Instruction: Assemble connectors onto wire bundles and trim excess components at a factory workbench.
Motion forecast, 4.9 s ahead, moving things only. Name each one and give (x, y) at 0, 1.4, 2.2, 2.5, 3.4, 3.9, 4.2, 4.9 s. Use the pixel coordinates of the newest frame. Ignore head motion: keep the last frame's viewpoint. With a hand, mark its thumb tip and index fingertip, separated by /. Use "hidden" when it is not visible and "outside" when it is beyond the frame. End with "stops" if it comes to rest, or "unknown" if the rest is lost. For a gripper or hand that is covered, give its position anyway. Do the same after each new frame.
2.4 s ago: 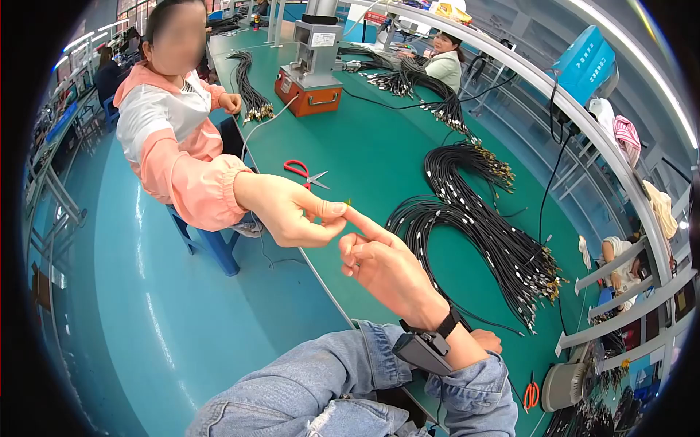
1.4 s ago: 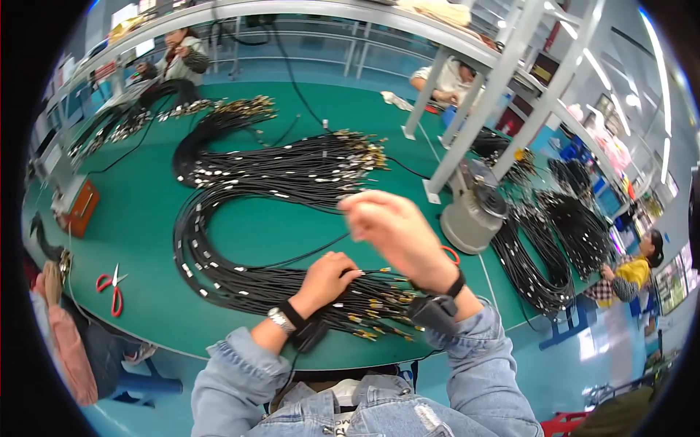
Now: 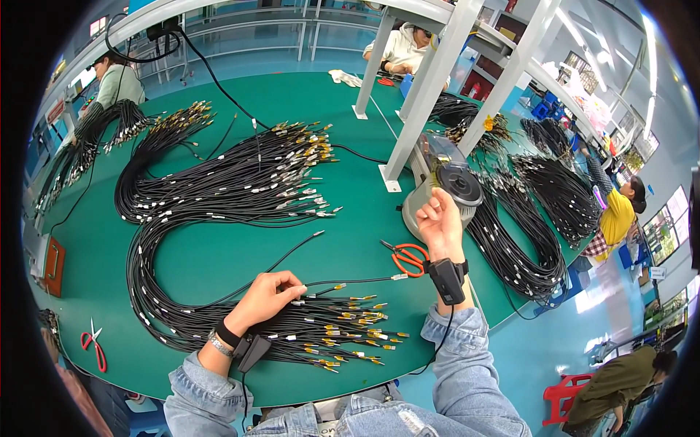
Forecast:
black cable with metal connector: hidden (342, 294) (345, 273) (340, 279) (343, 284) (343, 284) (344, 285) (345, 276)
piece of yellow tape: hidden hidden (389, 273) (353, 288) (353, 282) (352, 282) (352, 283) (350, 277)
right hand: (439, 188)/(436, 191) (464, 184)/(473, 174) (393, 276)/(385, 275) (356, 290)/(351, 293) (356, 285)/(352, 286) (356, 285)/(352, 289) (356, 286)/(353, 289) (361, 289)/(349, 277)

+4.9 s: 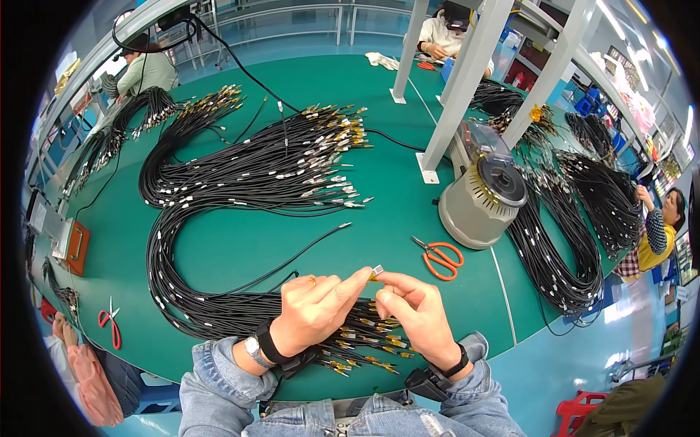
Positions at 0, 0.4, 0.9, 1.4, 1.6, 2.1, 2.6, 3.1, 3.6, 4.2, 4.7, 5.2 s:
black cable with metal connector: (369, 275) (365, 272) (361, 279) (363, 286) (362, 286) (364, 293) (361, 318) (390, 301) hidden hidden hidden hidden
black cable with metal connector: (310, 246) (310, 246) (310, 246) (310, 246) (310, 246) (310, 246) (310, 246) (310, 246) (333, 236) (346, 235) (345, 240) (354, 241)
piece of yellow tape: (373, 276) (368, 278) (369, 279) (370, 283) (370, 284) (372, 291) (368, 314) (416, 302) hidden hidden hidden hidden
piece of yellow tape: hidden hidden hidden hidden hidden hidden hidden hidden hidden hidden (526, 203) (539, 193)
left hand: (351, 285)/(369, 268) (349, 282)/(363, 268) (354, 283)/(357, 276) (358, 288)/(355, 294) (358, 288)/(357, 300) (360, 294)/(360, 317) (358, 309)/(350, 341) (394, 280)/(391, 270) (330, 240)/(324, 236) (340, 241)/(336, 237) (341, 244)/(337, 241) (354, 246)/(350, 242)
right hand: (381, 295)/(370, 280) (385, 290)/(369, 278) (374, 293)/(371, 293) (374, 294)/(371, 293) (373, 294)/(370, 294) (372, 297)/(370, 293) (374, 312)/(366, 309) (486, 240)/(472, 241) (543, 203)/(536, 208) (542, 192)/(537, 197) (530, 199)/(528, 202) (542, 194)/(537, 195)

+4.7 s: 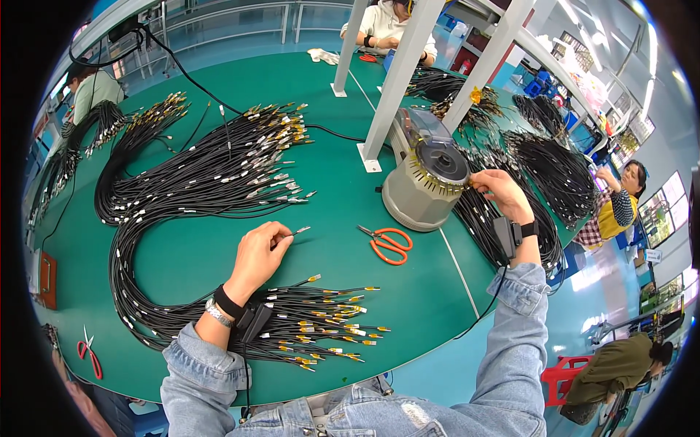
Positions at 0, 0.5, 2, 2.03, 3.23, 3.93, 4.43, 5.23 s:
black cable with metal connector: (290, 235) (295, 235) (309, 264) (309, 264) (314, 268) (305, 270) (312, 272) (311, 278)
piece of yellow tape: (470, 182) (481, 170) (326, 264) (326, 264) (327, 267) (322, 267) (327, 269) (328, 273)
left hand: (289, 240)/(285, 238) (300, 240)/(296, 237) (304, 273)/(306, 264) (304, 273)/(306, 264) (306, 274)/(312, 263) (308, 271)/(310, 261) (313, 276)/(313, 264) (318, 284)/(320, 273)
right hand: (475, 178)/(473, 181) (483, 171)/(479, 173) (327, 272)/(328, 269) (327, 272)/(328, 269) (325, 275)/(326, 272) (324, 279)/(322, 275) stops

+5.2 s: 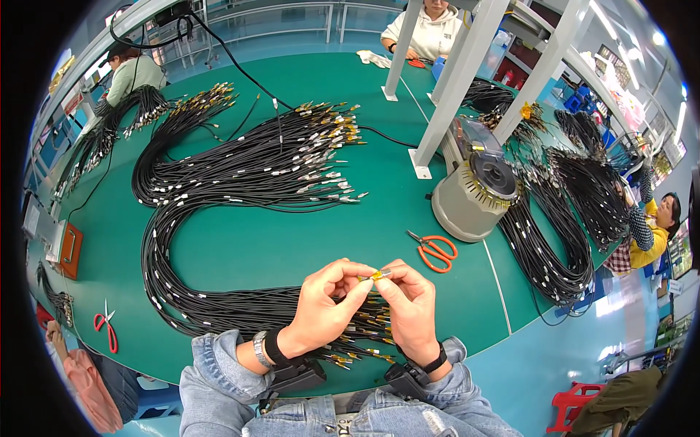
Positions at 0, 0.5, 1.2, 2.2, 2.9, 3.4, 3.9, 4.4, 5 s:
bundle of black cables: (156, 251) (156, 251) (156, 251) (156, 251) (156, 251) (156, 251) (158, 276) (158, 277) (161, 271)
black cable with metal connector: (365, 279) (366, 277) (368, 278) (373, 285) (332, 287) (332, 287) hidden hidden hidden
piece of yellow tape: (376, 275) (375, 271) (376, 274) (380, 278) (358, 278) (358, 278) hidden hidden hidden
left hand: (369, 286)/(373, 275) (364, 278)/(363, 277) (364, 277)/(363, 289) (373, 285)/(370, 300) (296, 344)/(301, 289) (273, 355)/(276, 299) (273, 336)/(277, 298) (284, 336)/(284, 309) (282, 314)/(283, 287)
right hand: (378, 283)/(377, 280) (378, 278)/(376, 278) (377, 281)/(377, 281) (381, 286)/(373, 282) (445, 311)/(446, 297) (403, 341)/(402, 317) (382, 382)/(372, 363) (350, 394)/(328, 374) (340, 357)/(325, 322)

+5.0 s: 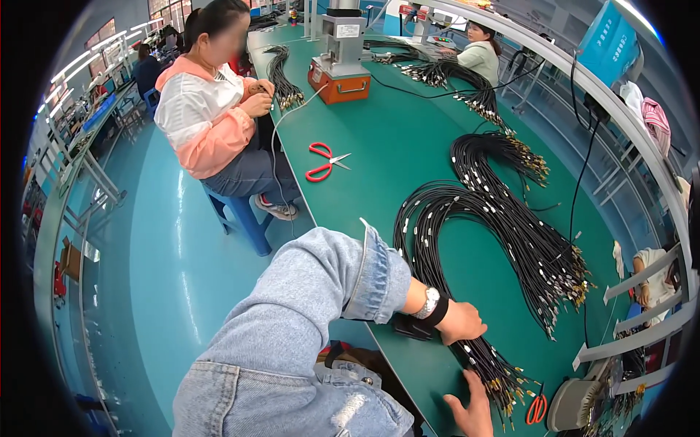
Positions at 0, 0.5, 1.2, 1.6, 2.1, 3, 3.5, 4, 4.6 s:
bundle of black cables: (421, 213) (421, 213) (433, 227) (386, 230) (371, 216) (408, 250) (414, 238) (423, 239) (423, 236)
left hand: (448, 337)/(472, 327) (467, 333)/(483, 321) (557, 189)/(549, 179) (517, 80)/(520, 83) (465, 67)/(467, 72) (493, 141)/(490, 144) (474, 164)/(484, 152) (454, 130)/(459, 123) (470, 351)/(486, 343)
right hand: (447, 397)/(468, 373) (469, 388)/(491, 362) (486, 335)/(525, 300) (467, 280)/(492, 225) (485, 292)/(493, 261) (506, 350)/(500, 336) (498, 327)/(500, 313) (503, 323)/(509, 301) (597, 411)/(596, 409)

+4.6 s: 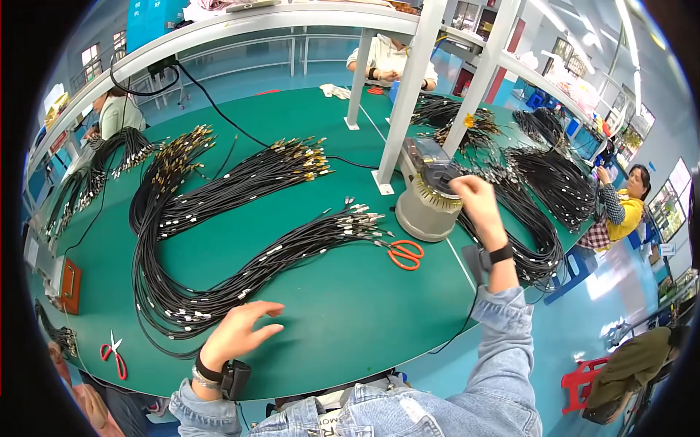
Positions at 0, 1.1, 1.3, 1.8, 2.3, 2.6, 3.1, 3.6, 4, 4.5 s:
piece of yellow tape: hidden hidden hidden (477, 178) (253, 191) (124, 314) (111, 350) hidden hidden hidden
left hand: (280, 330)/(280, 309) (315, 329)/(318, 316) (316, 330)/(318, 316) (319, 331)/(322, 318) (325, 325)/(326, 315) (330, 316)/(329, 304) (318, 301)/(325, 295) (333, 323)/(338, 314) (318, 319)/(320, 310) (226, 313)/(211, 290)
right hand: (453, 187)/(451, 185) (458, 150)/(461, 156) (470, 162)/(477, 169) (477, 176)/(481, 179) (259, 186)/(259, 194) (128, 303)/(131, 311) (111, 344)/(117, 353) (118, 337)/(123, 342) (253, 312)/(250, 314) (349, 260)/(346, 246)

